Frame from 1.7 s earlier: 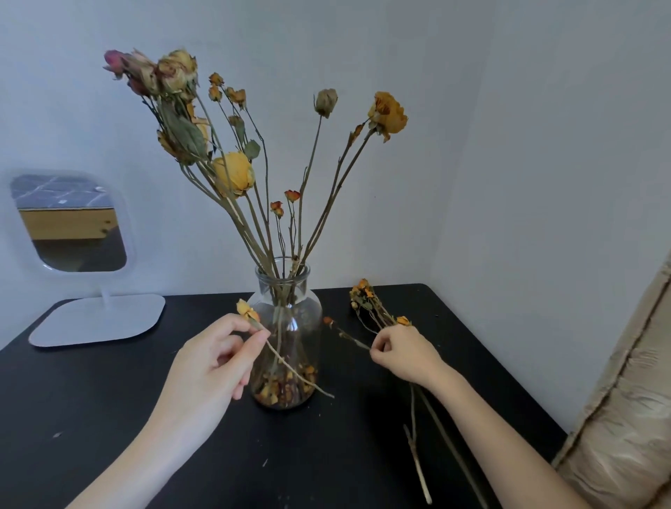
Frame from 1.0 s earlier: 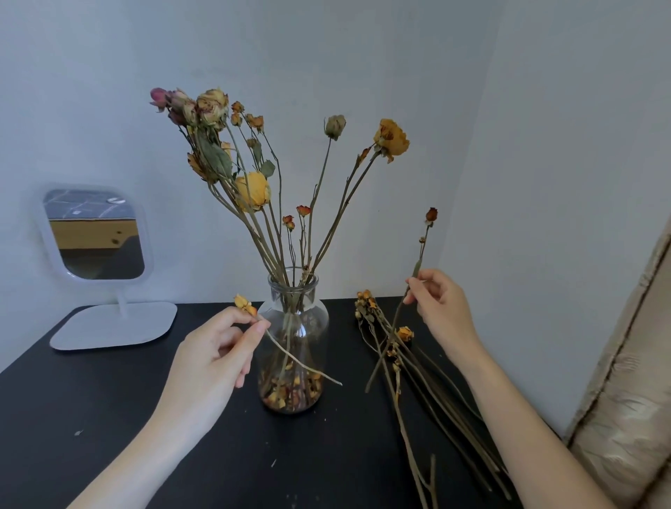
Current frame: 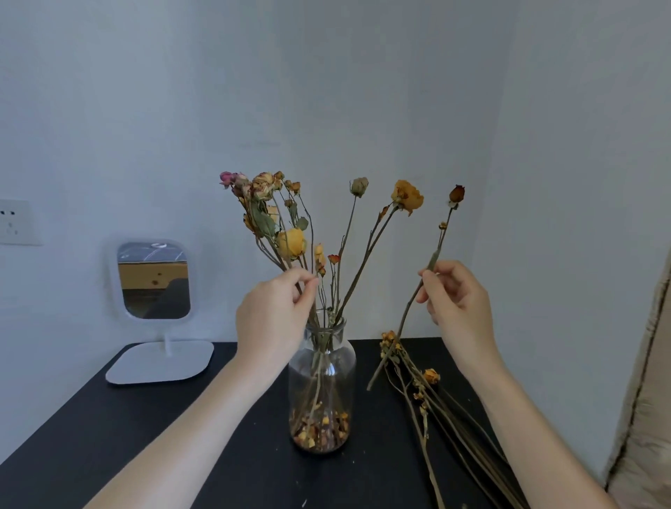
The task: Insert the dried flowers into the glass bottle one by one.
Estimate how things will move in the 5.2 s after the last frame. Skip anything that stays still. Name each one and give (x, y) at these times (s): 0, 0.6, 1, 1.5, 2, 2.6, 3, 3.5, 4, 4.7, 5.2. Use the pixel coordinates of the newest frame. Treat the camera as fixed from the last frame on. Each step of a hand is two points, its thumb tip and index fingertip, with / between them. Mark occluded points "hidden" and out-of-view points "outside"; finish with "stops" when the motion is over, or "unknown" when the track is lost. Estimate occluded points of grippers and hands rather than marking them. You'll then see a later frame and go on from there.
dried stem with dark red bud: (421, 283) (424, 249) (405, 215) (344, 258) (322, 293) (320, 305) stops
branched dried stem with cluster of pale buds: (417, 425) (417, 425) (417, 425) (417, 425) (417, 425) (417, 425) (417, 425) (417, 425) (444, 428) (408, 422) (403, 395)
forked dried stem with small bud: (435, 468) (435, 468) (435, 468) (435, 468) (435, 468) (435, 468) (435, 468) (435, 468) (444, 476) (459, 467) (453, 429)
left hand: (318, 279)/(316, 277) (318, 340)/(297, 333) (346, 345)/(328, 318) (344, 343)/(324, 316) (342, 341)/(325, 315) (341, 337)/(323, 312) (324, 364)/(294, 350) (431, 431)/(416, 446) (419, 428)/(414, 447) (396, 419)/(384, 431) (391, 397)/(379, 412)
right hand: (423, 272)/(417, 272) (425, 243)/(416, 246) (404, 212)/(397, 216) (340, 260)/(338, 260) (321, 282)/(321, 278) (325, 292)/(327, 283) (397, 323)/(399, 325) (442, 449)/(445, 448) (425, 449)/(433, 465) (430, 424)/(433, 440) (435, 385)/(435, 391)

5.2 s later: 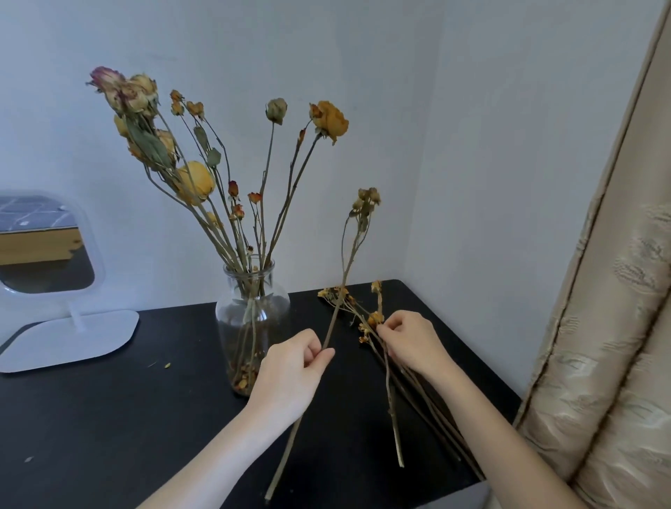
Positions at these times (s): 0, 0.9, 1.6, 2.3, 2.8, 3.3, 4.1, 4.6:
branched dried stem with cluster of pale buds: (326, 344) (175, 19) (260, 152) (195, 222) stops
forked dried stem with small bud: (387, 369) (355, 319) (356, 324) (350, 292) (325, 178) (271, 210) (244, 247) (243, 253)
left hand: (330, 344)/(317, 360) (213, 137)/(238, 153) (260, 222)/(265, 236) (263, 277)/(235, 268) (276, 283)/(224, 259) (267, 291)/(236, 260) stops
right hand: (376, 326)/(376, 332) (346, 295)/(347, 301) (347, 297)/(347, 302) (351, 258)/(346, 263) (333, 172)/(324, 178) (276, 222)/(268, 220) (235, 238)/(240, 243) (234, 243)/(239, 246)

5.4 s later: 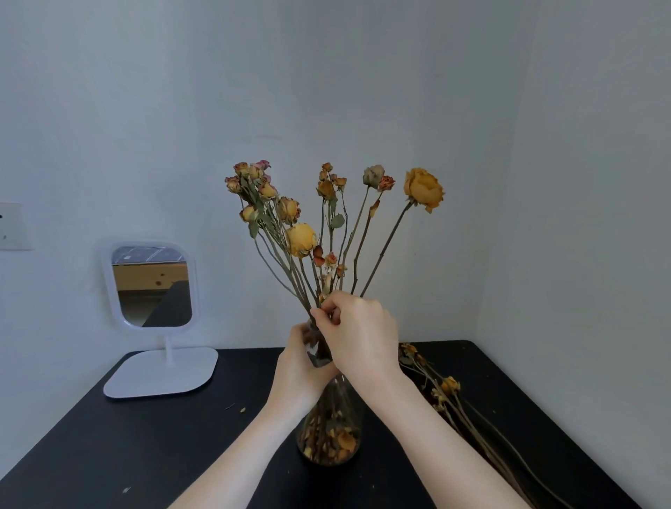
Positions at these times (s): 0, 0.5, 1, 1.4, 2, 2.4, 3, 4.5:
forked dried stem with small bud: (326, 315) (337, 333) (339, 332) (332, 328) (335, 336) (336, 332) (331, 351) hidden
left hand: (344, 357)/(316, 319) (349, 352)/(318, 318) (351, 350)/(321, 316) (350, 352)/(320, 317) (354, 350)/(322, 316) (354, 350)/(322, 316) (353, 350)/(320, 318) (467, 437)/(460, 443)
right hand: (310, 304)/(317, 300) (318, 309)/(321, 295) (335, 306)/(331, 303) (322, 302)/(324, 287) (336, 309)/(335, 303) (340, 308)/(340, 295) (353, 326)/(352, 315) (482, 439)/(487, 441)

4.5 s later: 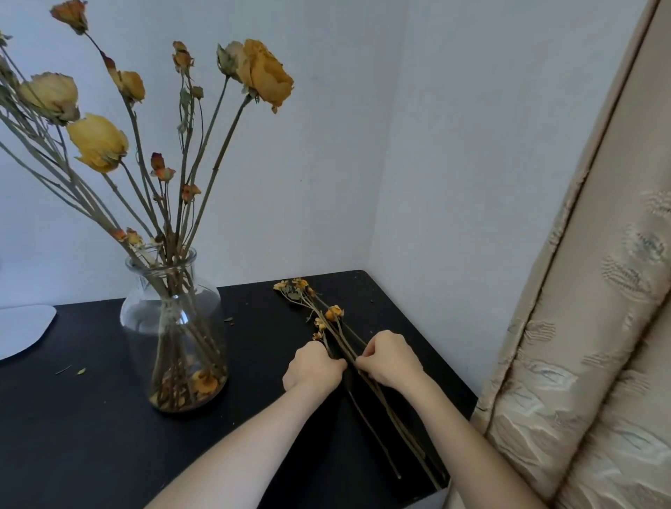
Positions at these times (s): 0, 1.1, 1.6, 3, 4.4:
dried stem with cream bud and small yellow buds: (346, 388) (140, 324) outside (76, 263) (76, 263)
long dried stem with orange rosebud: (362, 373) (300, 277) (261, 237) (251, 145) (70, 23)
left hand: (340, 358)/(332, 364) (149, 339)/(170, 343) outside (170, 283)/(128, 255) (193, 281)/(158, 251)
right hand: (354, 357)/(359, 358) (315, 275)/(317, 275) (282, 266)/(281, 261) (265, 224)/(259, 219) (151, 175)/(159, 177)

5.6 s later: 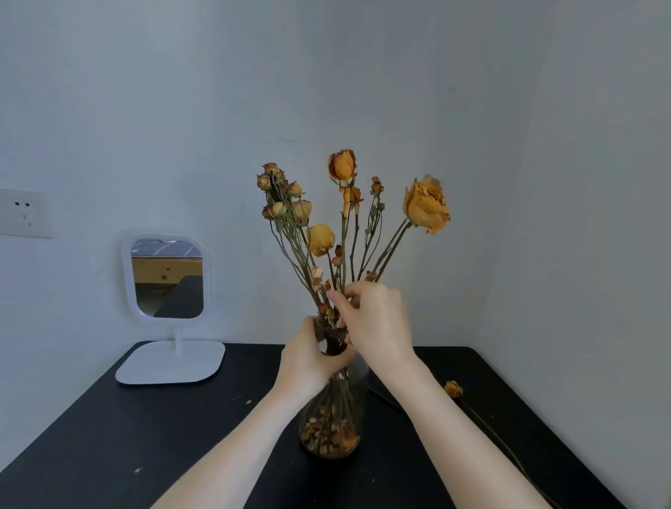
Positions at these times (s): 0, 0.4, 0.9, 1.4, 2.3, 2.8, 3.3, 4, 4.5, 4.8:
clear glass bottle: (334, 397) (332, 394) (327, 396) (329, 396) (329, 400) (326, 406) stops
long dried stem with orange rosebud: (342, 278) (317, 278) stops
thin dark dried stem with small brown flower: (453, 435) (453, 435) (411, 411) (410, 395) (479, 231) (497, 170) (420, 160) (390, 225) (380, 256) (361, 285)
left hand: (357, 347)/(331, 320) (353, 347)/(334, 321) (335, 358)/(329, 328) (336, 357)/(330, 328) (353, 349)/(330, 322) (348, 358)/(328, 329) (343, 359)/(331, 331) stops
right hand: (331, 286)/(333, 296) (368, 328)/(368, 324) (402, 409)/(409, 396) (406, 394)/(406, 396) (452, 272)/(441, 270) (441, 227)/(430, 229) (366, 266)/(363, 267) (364, 259)/(355, 264) (365, 258)/(361, 263) (358, 269)/(358, 263)

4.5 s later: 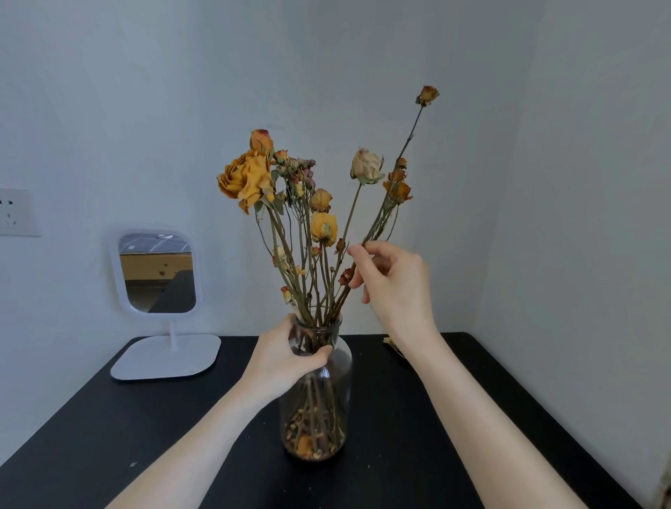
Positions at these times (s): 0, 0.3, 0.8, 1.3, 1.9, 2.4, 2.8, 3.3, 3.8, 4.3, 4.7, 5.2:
clear glass bottle: (316, 394) (315, 393) (315, 393) (317, 391) (317, 391) (318, 396) (313, 403) (312, 402) (302, 402) stops
thin dark dried stem with small brown flower: (365, 241) (348, 272) (346, 280) (351, 274) (351, 274) (351, 274) hidden hidden hidden hidden hidden hidden
thick leafy dried stem with pale rose: (484, 435) (484, 435) (484, 435) (484, 435) (487, 431) (475, 299) (501, 195) (472, 175) (478, 174) (381, 175) (343, 186) (326, 211)
left hand: (333, 347)/(318, 318) (333, 347)/(318, 316) (332, 349)/(317, 319) (330, 347)/(317, 316) (327, 347)/(314, 319) (342, 345)/(320, 320) (349, 347)/(321, 322) (345, 346)/(321, 320) (327, 352)/(302, 325) stops
right hand: (352, 245)/(347, 250) (345, 256)/(346, 251) (348, 254)/(346, 251) (462, 378)/(467, 385) (466, 430)/(469, 429) (430, 334)/(427, 337) (411, 261)/(405, 267) (388, 258)/(385, 262) (376, 264)/(370, 268) (338, 275)/(340, 278) (321, 271)/(324, 276) (315, 256)/(322, 272)

